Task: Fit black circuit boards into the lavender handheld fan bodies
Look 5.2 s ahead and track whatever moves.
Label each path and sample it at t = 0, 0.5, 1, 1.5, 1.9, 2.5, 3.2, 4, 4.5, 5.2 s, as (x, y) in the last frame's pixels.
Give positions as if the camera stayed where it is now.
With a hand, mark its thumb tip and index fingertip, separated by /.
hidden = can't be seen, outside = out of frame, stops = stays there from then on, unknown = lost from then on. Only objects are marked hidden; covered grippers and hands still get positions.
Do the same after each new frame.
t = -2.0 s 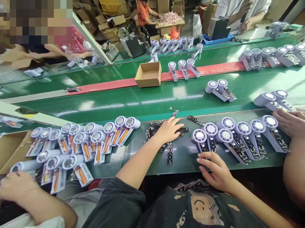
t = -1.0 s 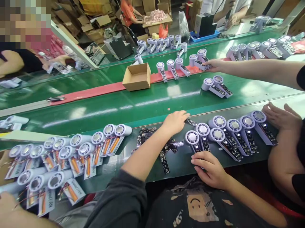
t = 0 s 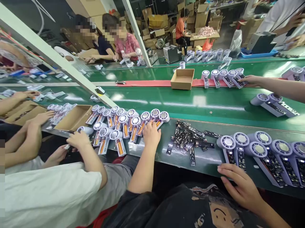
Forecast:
lavender handheld fan body: (152, 119) (153, 123) (150, 126) (155, 142) (156, 144) (175, 163) (177, 161) (175, 161) (172, 161) (172, 161)
lavender handheld fan body: (162, 120) (165, 124) (159, 126) (167, 142) (167, 142) (180, 150) stops
black circuit board: hidden hidden hidden hidden hidden hidden hidden (160, 168) (151, 175) (147, 187)
left hand: (159, 128)/(155, 124) (165, 130)/(157, 124) (160, 134)/(157, 134) (169, 155)/(165, 147) (155, 148)/(152, 138) (170, 168)/(166, 150) (177, 168)/(171, 149) (160, 163)/(167, 161) (152, 179)/(152, 173) (142, 191)/(152, 187)
right hand: (224, 176)/(217, 171) (214, 176)/(207, 172) (168, 169)/(164, 159) (176, 164)/(175, 151) (168, 159)/(172, 140) (185, 168)/(183, 148) (211, 157)/(206, 149) (191, 166)/(185, 159) (178, 167)/(172, 166) (174, 157)/(171, 156)

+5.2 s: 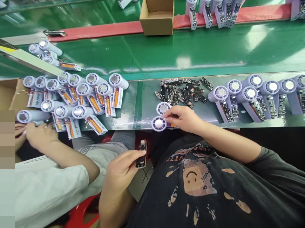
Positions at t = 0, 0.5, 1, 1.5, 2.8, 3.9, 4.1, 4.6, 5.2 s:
black circuit board: (142, 154) (152, 137) (159, 140) (165, 134) hidden (159, 133) (157, 133) (157, 132) (158, 137)
left hand: (137, 158)/(147, 153) (157, 141)/(148, 129) (168, 138)/(164, 136) (172, 131)/(172, 131) unknown
right hand: (166, 120)/(163, 120) (180, 129)/(177, 126) (169, 130)/(167, 128) (171, 130)/(169, 128) (166, 126)/(163, 127) (168, 127)/(167, 127) (167, 128)/(165, 128) (167, 127)/(165, 129) (166, 128)/(167, 131)

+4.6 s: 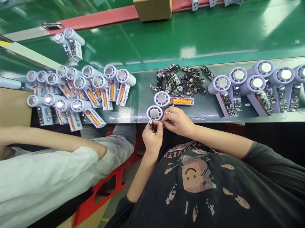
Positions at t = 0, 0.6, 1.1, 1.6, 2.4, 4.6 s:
lavender handheld fan body: (159, 115) (157, 116) (156, 116) (155, 115) (157, 122) (157, 112)
left hand: (161, 122)/(161, 126) (155, 131)/(156, 126) (157, 131)/(158, 125) (158, 132)/(158, 122) (161, 130)/(155, 127) (158, 121)/(155, 118)
right hand: (163, 121)/(161, 123) (162, 122)/(163, 125) (161, 123)/(163, 125) (159, 122)/(160, 124) (163, 123)/(160, 124) (160, 116)/(160, 119)

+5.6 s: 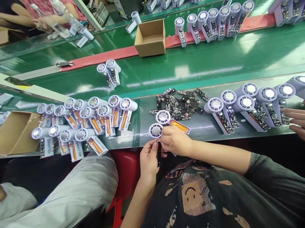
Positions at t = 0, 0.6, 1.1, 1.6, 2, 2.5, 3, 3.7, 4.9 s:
lavender handheld fan body: (159, 134) (159, 133) (159, 136) (164, 138) (162, 137) (161, 137) (159, 135) stops
black circuit board: (159, 152) (160, 146) (158, 146) (156, 146) (156, 146) (160, 145) stops
right hand: (159, 141)/(164, 144) (161, 141)/(164, 143) (161, 143)/(160, 139) (175, 140)/(171, 135) (175, 138)/(171, 137) (165, 140)/(160, 140) (165, 139)/(163, 141) (161, 143)/(162, 143) (164, 140)/(163, 143)

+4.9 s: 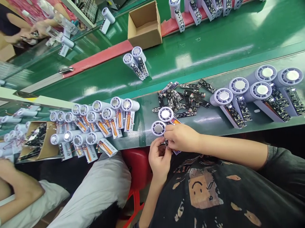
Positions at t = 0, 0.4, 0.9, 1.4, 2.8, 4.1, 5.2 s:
black circuit board: (165, 144) (166, 145) (170, 143) (178, 140) (182, 147) (177, 139) (180, 132)
left hand: (168, 145)/(164, 139) (168, 146)/(166, 140) (164, 145)/(161, 134) (168, 139)/(166, 130) (168, 142)/(169, 142) (164, 148)/(168, 142) (167, 147)/(169, 136)
right hand: (169, 139)/(169, 142) (169, 139)/(171, 142) (173, 155)/(178, 148) (181, 145)/(183, 147) (177, 148)/(176, 147) (173, 143)/(176, 138) (179, 134)/(174, 131)

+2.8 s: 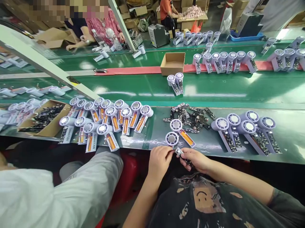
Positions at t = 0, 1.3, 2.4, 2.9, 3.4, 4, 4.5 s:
lavender handheld fan body: (172, 143) (169, 145) (172, 144) (175, 146) (179, 147) (176, 148) (176, 149)
black circuit board: (183, 157) (180, 150) (183, 144) (185, 149) (186, 143) (184, 148) (183, 149)
left hand: (171, 151)/(172, 151) (167, 155)/(171, 151) (171, 153)/(175, 145) (175, 149)/(172, 138) (180, 149)/(178, 140) (172, 148)/(177, 140) (174, 151)/(178, 145)
right hand: (180, 156)/(178, 157) (176, 152)/(177, 150) (182, 145)/(177, 142) (183, 150)/(178, 145) (183, 147)/(179, 142) (183, 150)/(178, 145) (183, 152)/(178, 146)

